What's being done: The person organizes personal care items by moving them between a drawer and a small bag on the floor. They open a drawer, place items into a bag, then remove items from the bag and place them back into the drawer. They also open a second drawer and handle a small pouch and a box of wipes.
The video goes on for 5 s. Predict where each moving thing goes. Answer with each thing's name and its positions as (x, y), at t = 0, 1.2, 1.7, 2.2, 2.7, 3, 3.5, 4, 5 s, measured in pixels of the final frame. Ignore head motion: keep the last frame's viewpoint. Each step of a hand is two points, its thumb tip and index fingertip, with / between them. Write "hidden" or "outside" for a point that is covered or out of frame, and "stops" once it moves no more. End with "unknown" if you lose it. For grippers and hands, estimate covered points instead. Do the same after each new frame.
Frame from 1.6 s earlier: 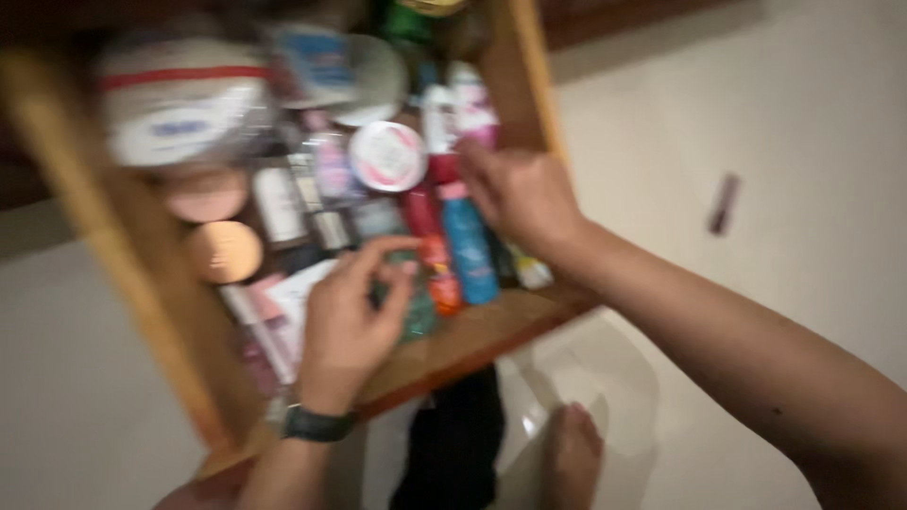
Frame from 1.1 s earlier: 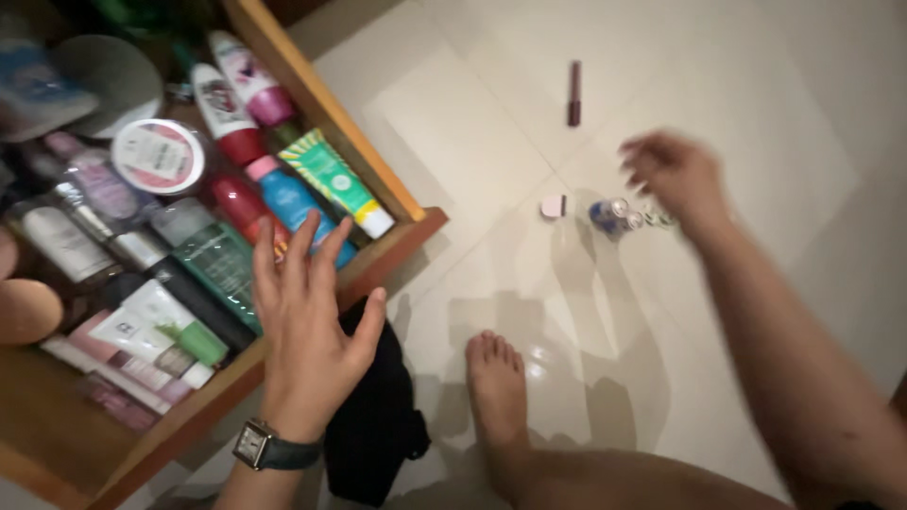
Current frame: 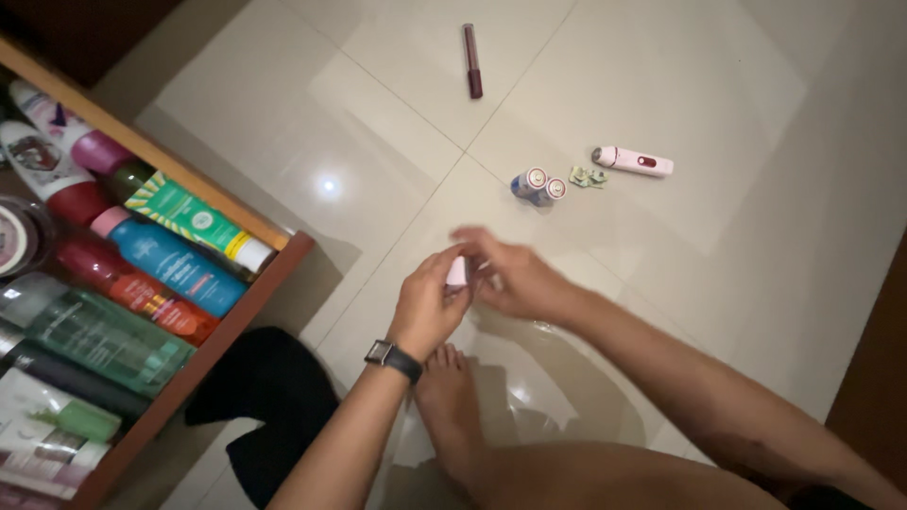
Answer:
wooden drawer of toiletries: (106, 297) (106, 297) (106, 297) (141, 247) (122, 238) (54, 237) (3, 190) outside outside
small pink cap: (456, 273) (453, 209) stops
pink electric trimmer: (633, 162) (491, 216) (459, 227) stops
left hand: (469, 282)/(465, 239) (457, 230)/(444, 181) (273, 381)/(276, 361) outside/(62, 476) outside outside outside outside outside
right hand: (479, 285)/(458, 237) (481, 231)/(507, 228) (488, 199)/(509, 153) (283, 337)/(222, 319) (264, 326)/(171, 332) (188, 313)/(95, 314) (125, 228)/outside outside outside

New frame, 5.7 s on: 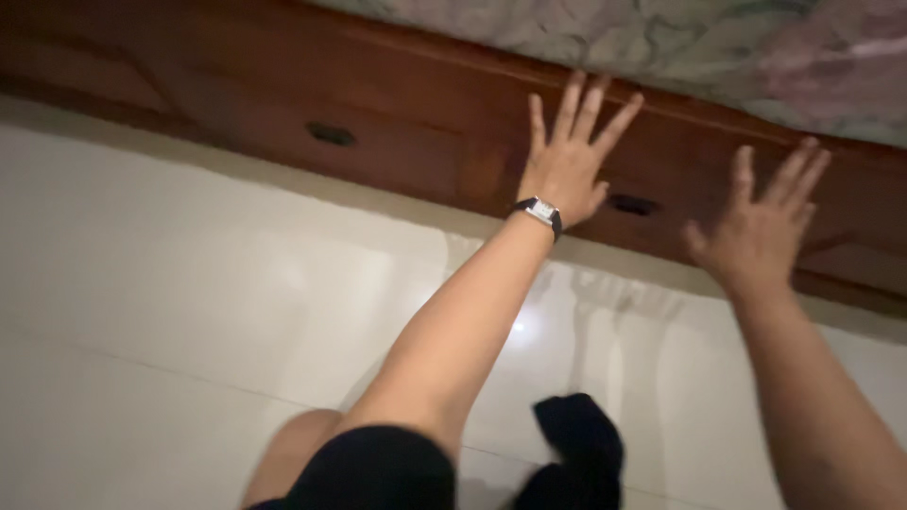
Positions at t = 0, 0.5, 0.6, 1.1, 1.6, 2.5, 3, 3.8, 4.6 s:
black cloth: (578, 453) (621, 459) (617, 455) (717, 445) (709, 352) (578, 276) (532, 294) (500, 170) (512, 266)
left hand: (589, 173)/(633, 87) (487, 251)/(470, 216) (501, 262)/(494, 226) (491, 259)/(491, 231) (469, 253)/(469, 230) (449, 238)/(446, 217) (442, 237)/(438, 213) (407, 224)/(400, 207) (431, 231)/(430, 213)
right hand: (689, 214)/(752, 146) (602, 466)/(634, 399) (620, 441)/(641, 390) (768, 426)/(801, 425) (808, 362)/(816, 341) (613, 294)/(603, 262) (512, 338)/(489, 307) (503, 196)/(480, 154) (523, 286)/(505, 265)

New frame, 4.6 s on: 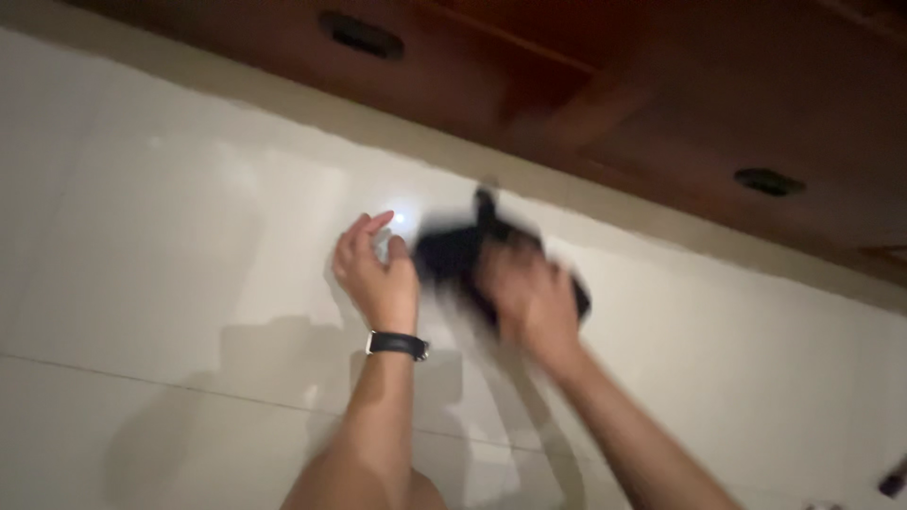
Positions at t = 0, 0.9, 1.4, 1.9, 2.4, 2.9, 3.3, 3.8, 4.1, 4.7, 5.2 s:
black cloth: (489, 262) (705, 312) stops
wooden drawer of wipes and pouches: (366, 40) (366, 40) (394, 25) (374, 114) (331, 227) (399, 277) (384, 214) (367, 188) (355, 206) (362, 231) (366, 261)
left hand: (392, 237)/(389, 213) (366, 150)/(372, 136) outside/(401, 6) (334, 87)/(373, 106) (291, 289)/(313, 264) (341, 286)/(367, 295) (367, 273)/(349, 253) (381, 277)/(366, 284) (367, 319)/(371, 322) (361, 334)/(368, 346) (355, 388)/(370, 394)
right hand: (508, 293)/(485, 271) (528, 161)/(520, 135) (458, 55)/(439, 65) (368, 178)/(359, 175) (482, 419)/(486, 382) (565, 328)/(631, 244) (536, 301)/(582, 231) (543, 247)/(545, 225) (540, 265)/(540, 252) (542, 314)/(536, 269) (534, 348)/(533, 298)

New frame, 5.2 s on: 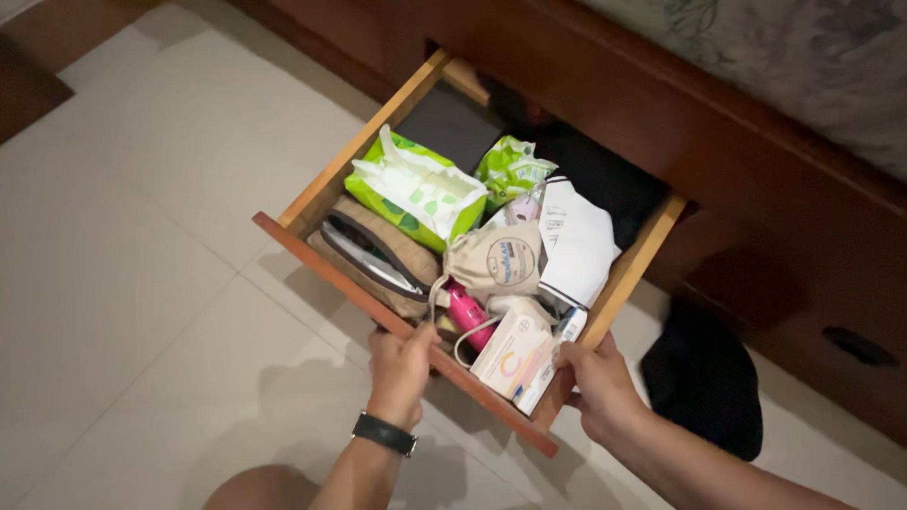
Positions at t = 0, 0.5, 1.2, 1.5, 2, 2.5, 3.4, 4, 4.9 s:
red and black fabric item: (517, 111) (517, 111) (518, 109) (521, 114) (526, 102) (524, 106) (525, 109) (533, 121) (547, 143)
left hand: (431, 327)/(436, 339) (437, 329)/(440, 337) (441, 336)/(445, 340) (444, 334)/(445, 334) (439, 326)/(438, 328) (443, 323)/(443, 326) (460, 315)/(455, 328) (463, 328)/(461, 343) (454, 367)/(457, 371)
right hand: (562, 356)/(571, 328) (556, 158)/(535, 119) (539, 146)/(531, 131) (545, 147)/(560, 128) (543, 122)/(555, 111) (536, 138)/(538, 137) (538, 164)/(540, 150) (538, 151)/(548, 116) (539, 177)/(559, 193)

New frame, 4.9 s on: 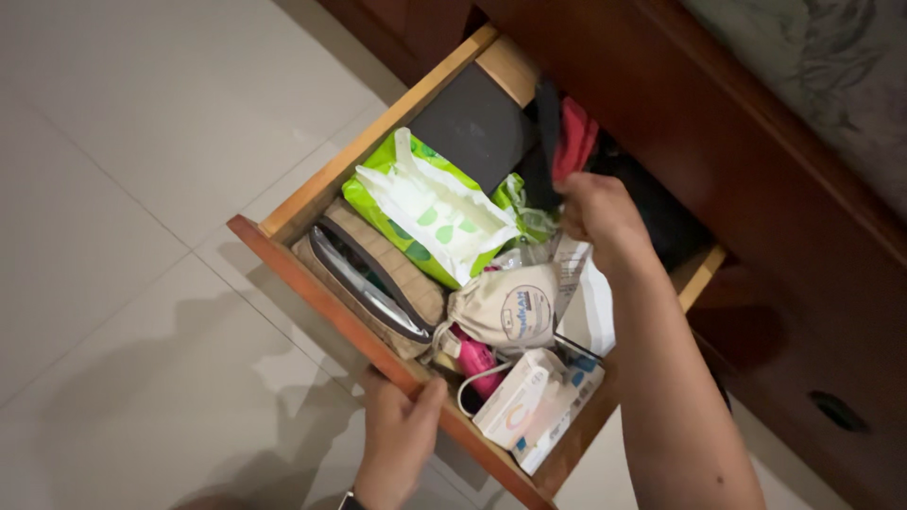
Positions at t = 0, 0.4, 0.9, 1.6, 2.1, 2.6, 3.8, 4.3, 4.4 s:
wooden drawer of wipes and pouches: (479, 262) (482, 272) (466, 270) (460, 264) (455, 263) (458, 254) (508, 232) (503, 239) (505, 241)
red and black fabric item: (571, 137) (561, 119) (542, 116) (530, 98) (532, 108) (581, 114) stops
left hand: (442, 384)/(443, 385) (445, 384)/(446, 402) (441, 376)/(439, 386) (458, 370)/(438, 367) (452, 368)/(443, 369) (431, 361)/(431, 368) (441, 357)/(434, 362) (441, 358)/(423, 342) (444, 360)/(413, 334)
right hand: (561, 177)/(579, 198) (544, 159)/(582, 131) (550, 149)/(552, 148) (539, 112)/(546, 96) (532, 151)/(540, 143) (667, 287)/(702, 260) (623, 331)/(648, 312) (619, 327)/(647, 307) (620, 325)/(659, 309)

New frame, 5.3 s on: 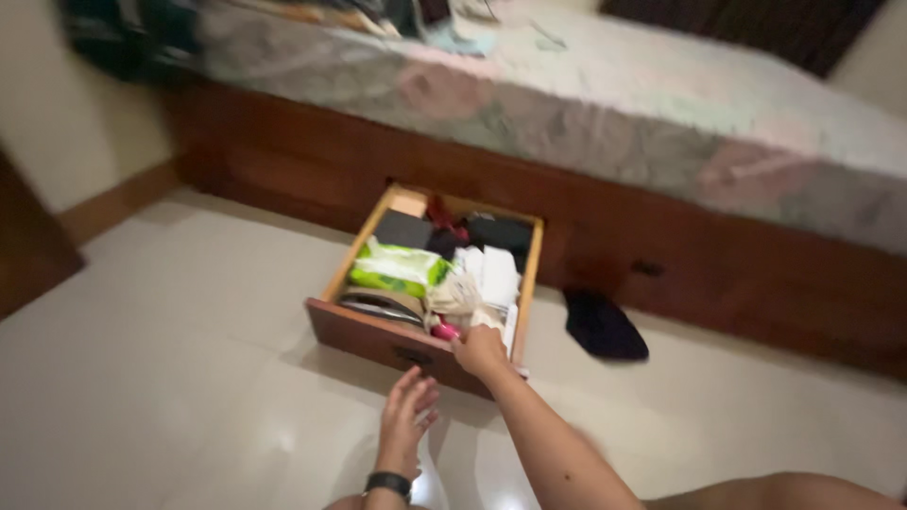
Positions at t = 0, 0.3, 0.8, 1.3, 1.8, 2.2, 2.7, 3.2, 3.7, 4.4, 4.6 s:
wooden drawer of wipes and pouches: (432, 283) (518, 293) stops
beige drawstring pouch: (455, 293) (455, 293) (455, 293) (455, 293) (455, 293) (506, 327) (535, 341) (516, 348) (522, 359) (519, 366) (522, 367)
left hand: (423, 376)/(420, 359) (423, 408)/(426, 381) (468, 370)/(489, 341) (509, 298)/(512, 290) (469, 312)/(474, 293) (452, 322)/(461, 306) (518, 327)/(513, 321) (520, 340)/(517, 335) (519, 343)/(505, 335) (521, 351)/(508, 348) (530, 349)/(510, 346)
right hand: (456, 327)/(465, 325) (464, 340)/(468, 341) (506, 318)/(502, 318) (530, 340)/(515, 346) (525, 339)/(519, 338) (516, 347)/(512, 329) (543, 336)/(537, 323) (535, 354)/(527, 334) (540, 358)/(530, 345) (533, 371)/(532, 350) (525, 371)/(536, 355)

